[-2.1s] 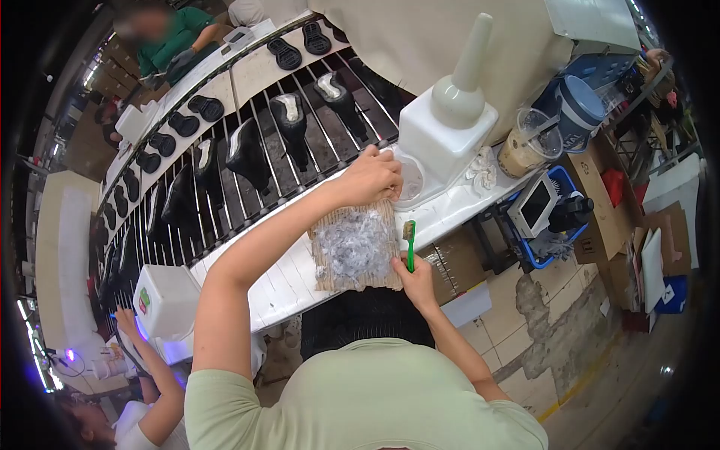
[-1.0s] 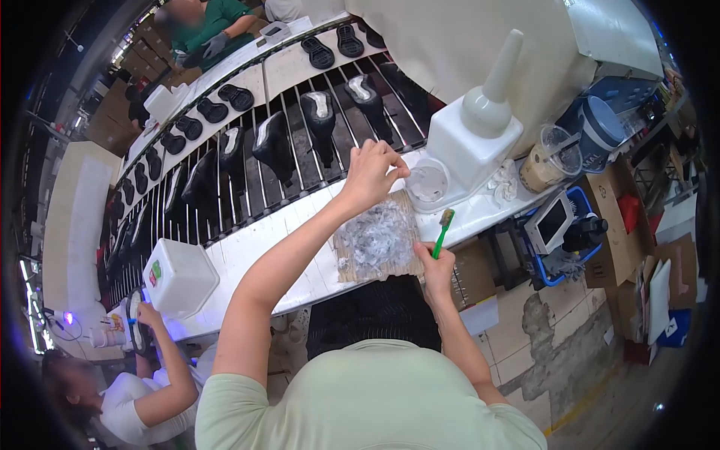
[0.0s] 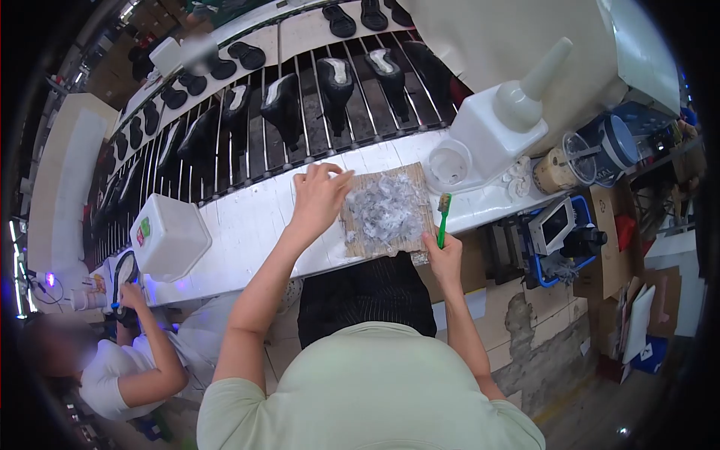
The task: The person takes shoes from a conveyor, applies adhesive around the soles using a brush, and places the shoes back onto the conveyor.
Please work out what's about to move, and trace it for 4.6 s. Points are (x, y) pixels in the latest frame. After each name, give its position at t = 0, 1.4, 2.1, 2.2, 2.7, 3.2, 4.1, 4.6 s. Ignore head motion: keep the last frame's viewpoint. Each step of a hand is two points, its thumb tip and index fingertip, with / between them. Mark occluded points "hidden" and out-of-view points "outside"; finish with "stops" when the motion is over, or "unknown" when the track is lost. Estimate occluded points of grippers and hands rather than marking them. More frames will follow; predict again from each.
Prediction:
green toothbrush: (442, 222) hidden (396, 201) (402, 199) (402, 197) (428, 178) (458, 174) (451, 166)
black ankle boot: (335, 88) (335, 88) (339, 93) (335, 90) (346, 95) (246, 98) (290, 219) (322, 231)
left hand: (347, 188)/(351, 175) (278, 196)/(282, 204) (316, 68)/(326, 78) (314, 64)/(323, 78) (325, 69)/(336, 79) (218, 139)/(230, 108) (322, 226)/(294, 208) (347, 233)/(303, 202)

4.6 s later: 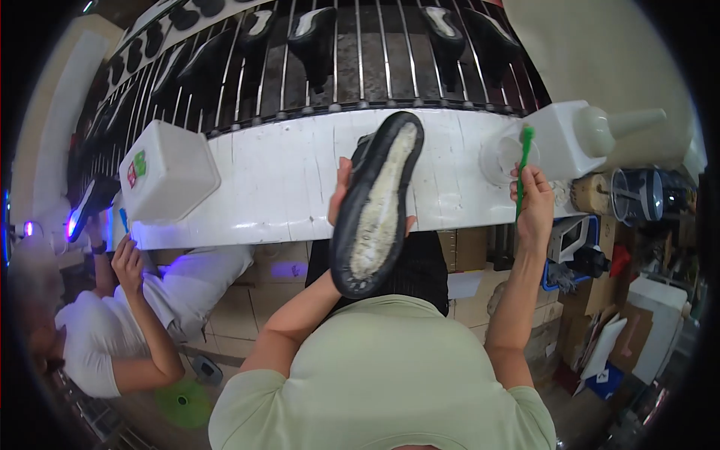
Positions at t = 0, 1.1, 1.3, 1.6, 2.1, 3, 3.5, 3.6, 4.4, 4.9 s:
green toothbrush: (522, 166) (435, 202) (438, 162) (444, 132) (440, 139) (438, 200) (432, 183) (420, 218) (429, 181) (467, 153)
black ankle boot: (377, 205) (401, 204) (403, 206) (403, 205) (400, 208) (394, 210) (391, 215) (389, 217) (401, 181) (421, 174)
left hand: (411, 215)/(372, 170) (429, 222)/(381, 199) (432, 224)/(385, 199) (431, 223)/(386, 197) (429, 222)/(381, 200) (422, 222)/(374, 187) (413, 216)/(380, 174) (408, 220)/(385, 173) (379, 243)/(412, 188) (401, 229)/(434, 177)
right hand: (523, 169)/(518, 164) (445, 209)/(448, 209) (448, 174)/(454, 178) (454, 140)/(459, 148) (450, 148)/(454, 157) (450, 210)/(454, 212) (445, 198)/(452, 201) (435, 228)/(445, 228) (461, 183)/(472, 168) (480, 162)/(489, 157)

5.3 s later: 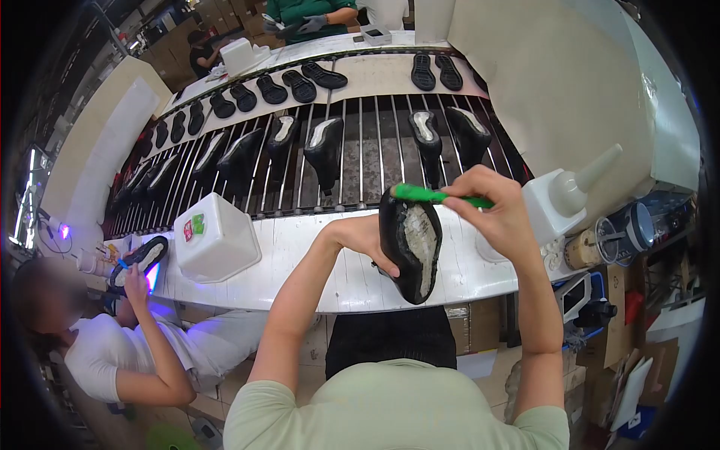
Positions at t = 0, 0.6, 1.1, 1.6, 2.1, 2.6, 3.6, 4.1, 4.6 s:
green toothbrush: (439, 197) (514, 252) (514, 256) (467, 213) (447, 260) (457, 186) (443, 294) (441, 317) (441, 310)
black ankle boot: (409, 243) (374, 238) (360, 253) (408, 271) (406, 267) (421, 267) (404, 268) (399, 271) (403, 285)
left hand: (395, 279)/(418, 245) (384, 271)/(371, 238) (334, 229)/(364, 222) (379, 239)/(409, 246) (386, 242)/(402, 229) (424, 283)/(406, 232) (392, 246)/(402, 234) (384, 237)/(399, 234) (395, 241)/(412, 251)
right hand: (446, 207)/(451, 200) (516, 257)/(522, 259) (521, 261)/(520, 268) (478, 217)/(481, 221) (454, 264)/(463, 258) (469, 196)/(475, 199) (450, 290)/(457, 283) (449, 309)/(456, 300) (449, 311)/(457, 299)

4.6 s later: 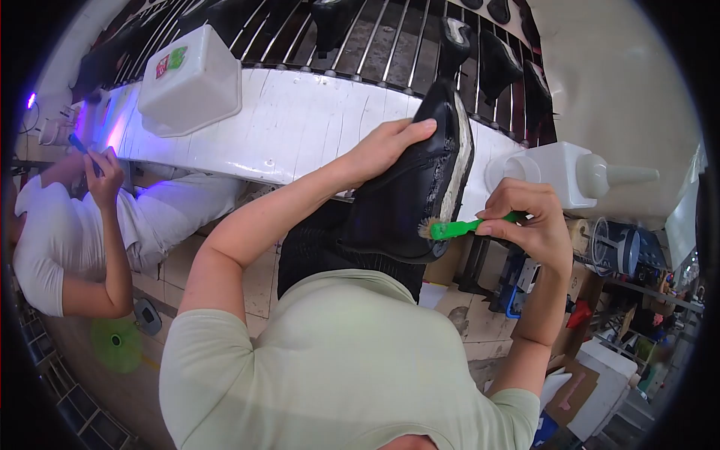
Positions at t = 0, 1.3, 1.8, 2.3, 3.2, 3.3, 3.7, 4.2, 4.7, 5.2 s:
green toothbrush: (468, 226) (473, 221) (479, 175) (515, 139) (388, 167) (378, 195) (460, 180) (458, 169) (468, 157) (463, 152)
black ankle boot: (416, 180) (405, 238) (411, 210) (374, 95) (363, 153) (362, 150) (338, 111) (335, 156) stops
left hand: (430, 123)/(438, 145) (441, 244)/(451, 260) (440, 150)/(451, 178) (367, 112)/(353, 88) (373, 171)/(350, 137) (371, 171)/(348, 137) (367, 144)/(320, 93) (101, 80)/(211, 107) unknown
right hand: (478, 231)/(491, 221) (481, 223)/(487, 207) (491, 182)/(500, 182) (515, 162)/(516, 156) (397, 179)/(405, 178) (382, 204)/(392, 196) (452, 180)/(456, 180) (465, 167)/(455, 163) (461, 165)/(448, 163) (463, 163)/(452, 156)

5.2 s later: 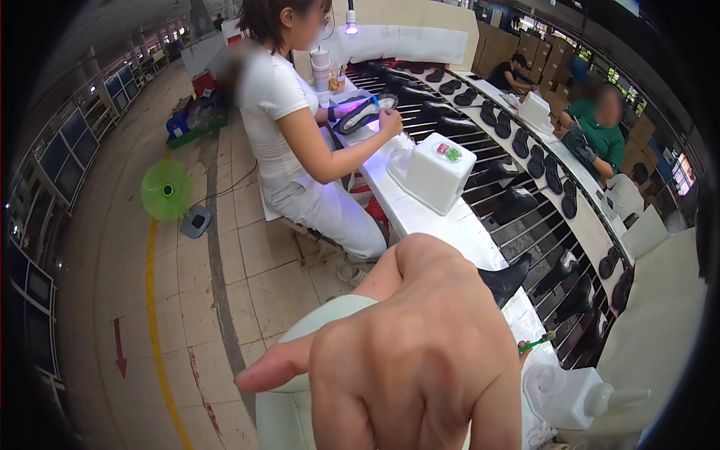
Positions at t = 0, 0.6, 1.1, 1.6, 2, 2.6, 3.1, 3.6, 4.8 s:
green toothbrush: (533, 343) (541, 351) (521, 354) (526, 350) (527, 347) (530, 349) (531, 354) (542, 384) (544, 390)
black ankle boot: (504, 281) (504, 281) (496, 292) (494, 294) (521, 237) (524, 223) stops
black ankle boot: (577, 299) (577, 299) (577, 299) (577, 299) (577, 299) (577, 299) (585, 303) (593, 302) (491, 293)
left hand: (260, 419)/(348, 396) (480, 416)/(502, 376) (488, 311)/(499, 287) (481, 309)/(512, 264) (541, 237)/(544, 222) (593, 251)/(594, 242) (603, 273)/(592, 282) (605, 282)/(597, 288) (506, 319)/(524, 289)
right hand: (529, 350)/(526, 342) (527, 361)/(524, 353) (518, 349)/(514, 352) (522, 344)/(518, 351) (521, 342)/(517, 350) (521, 343)/(519, 349) (522, 347)/(517, 352) (533, 374)/(528, 378) (540, 395)/(540, 396)

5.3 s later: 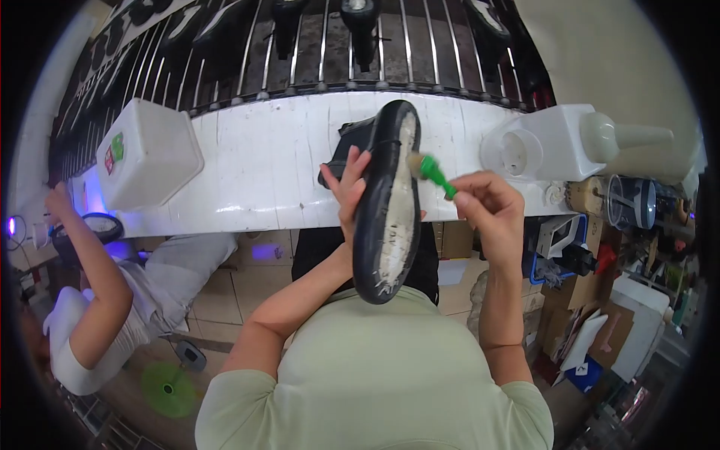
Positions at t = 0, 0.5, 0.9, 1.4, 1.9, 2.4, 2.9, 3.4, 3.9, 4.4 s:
green toothbrush: (444, 184) (422, 208) (424, 153) (431, 144) (431, 209) (418, 259) (429, 196) (428, 282) (432, 216) (530, 157)
black ankle boot: (385, 199) (387, 201) (387, 201) (390, 200) (392, 203) (386, 203) (382, 215) (393, 224) (401, 173) (369, 129)
left hand: (420, 211)/(367, 178) (415, 218)/(367, 192) (418, 219)/(370, 197) (418, 218)/(374, 195) (405, 214)/(382, 193) (402, 216)/(379, 184) (392, 217)/(379, 174) (403, 252)/(407, 181) (372, 245)/(403, 193) (346, 176)/(369, 115)
right hand: (456, 196)/(453, 185) (432, 218)/(437, 212) (437, 168)/(439, 168) (446, 158)/(450, 163) (444, 219)/(446, 216) (428, 263)/(433, 255) (448, 212)/(449, 210) (441, 282)/(453, 270) (471, 218)/(483, 205) (540, 170)/(546, 161)

